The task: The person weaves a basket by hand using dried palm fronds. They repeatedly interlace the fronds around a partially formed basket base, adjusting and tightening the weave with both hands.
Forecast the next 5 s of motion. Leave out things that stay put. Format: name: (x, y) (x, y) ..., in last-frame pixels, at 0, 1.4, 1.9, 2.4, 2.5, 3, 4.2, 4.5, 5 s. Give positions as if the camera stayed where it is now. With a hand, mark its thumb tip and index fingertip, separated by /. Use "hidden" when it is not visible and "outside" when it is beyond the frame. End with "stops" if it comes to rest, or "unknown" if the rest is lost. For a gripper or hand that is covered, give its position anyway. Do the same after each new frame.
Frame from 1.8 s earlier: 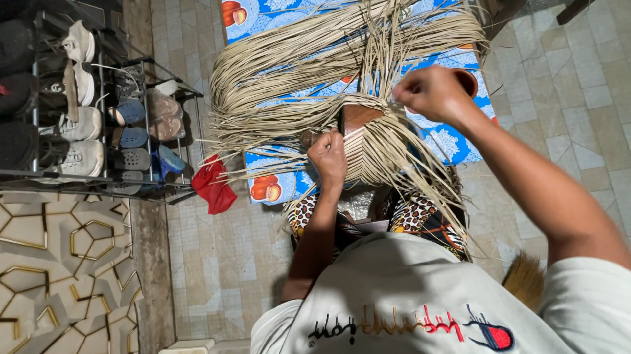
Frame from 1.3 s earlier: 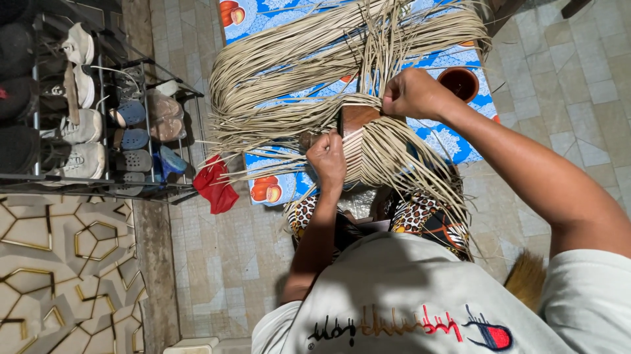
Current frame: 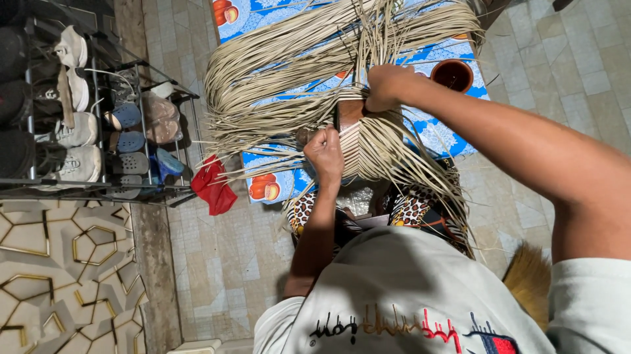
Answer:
left hand: (332, 128)/(335, 150) (329, 129)/(330, 152) (331, 129)/(332, 152) (327, 127)/(328, 150) (326, 126)/(327, 149) (325, 129)/(326, 151) (320, 128)/(320, 150) stops
right hand: (372, 107)/(379, 103) (371, 102)/(377, 105) (380, 22)/(393, 33) (488, 71)/(482, 22) (443, 95)/(426, 56) (516, 137)/(500, 148) (390, 100)/(373, 77) (408, 135)/(369, 88) (386, 132)/(345, 95)

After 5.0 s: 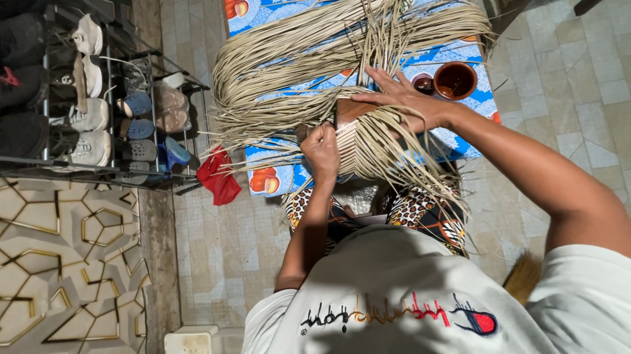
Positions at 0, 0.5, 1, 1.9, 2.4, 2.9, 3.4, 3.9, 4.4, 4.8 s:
left hand: (328, 126)/(329, 149) (328, 125)/(328, 148) (332, 125)/(334, 147) (362, 139)/(359, 119) (377, 148)/(357, 122) (370, 147)/(362, 124) (369, 147)/(363, 121) (371, 146)/(363, 122) (371, 147)/(366, 122) (369, 145)/(363, 127)
right hand: (394, 137)/(354, 97) (356, 121)/(358, 115) (364, 135)/(362, 127) (363, 135)/(358, 128) (367, 141)/(363, 132) (353, 107)/(351, 99) (375, 130)/(372, 122) (363, 100)/(364, 103) (378, 120)/(381, 111) (365, 100)/(365, 97)

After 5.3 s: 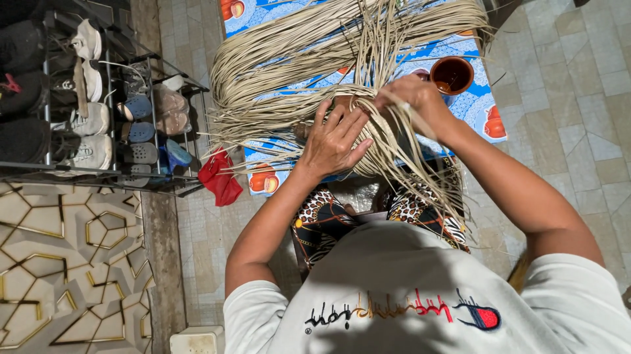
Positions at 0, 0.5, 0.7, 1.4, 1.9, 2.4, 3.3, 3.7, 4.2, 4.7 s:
left hand: (371, 140)/(365, 116) (371, 134)/(367, 112) (368, 135)/(367, 114) (374, 134)/(368, 115) (377, 135)/(367, 117) (375, 129)/(365, 119) (387, 135)/(368, 126) (382, 131)/(377, 106) stops
right hand: (379, 115)/(381, 109) (380, 85)/(373, 94) (387, 116)/(385, 110) (369, 80)/(367, 95) (384, 119)/(380, 113) (371, 96)/(374, 95) (360, 122)/(340, 103) (368, 87)/(364, 86) (372, 90)/(375, 97) (376, 94)/(379, 100)

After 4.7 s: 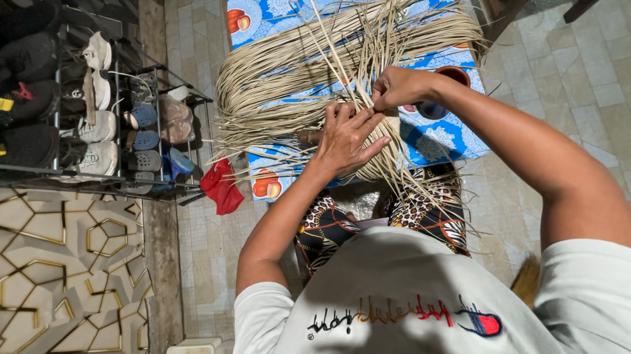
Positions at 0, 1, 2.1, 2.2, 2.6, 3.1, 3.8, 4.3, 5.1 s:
left hand: (390, 139)/(382, 117) (376, 143)/(374, 139) (332, 143)/(337, 140) (331, 142)/(333, 136) (335, 130)/(331, 139) (329, 131)/(331, 148) (330, 134)/(331, 152) stops

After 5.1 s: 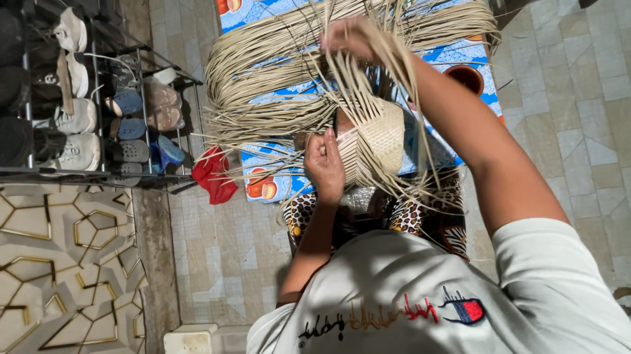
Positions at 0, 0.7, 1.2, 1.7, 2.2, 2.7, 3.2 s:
right hand: (327, 40)/(327, 40) (355, 98)/(361, 96) (344, 62)/(349, 71) (475, 206)/(471, 216) (535, 181)/(551, 155) (411, 168)/(384, 98) (412, 158)/(406, 110)

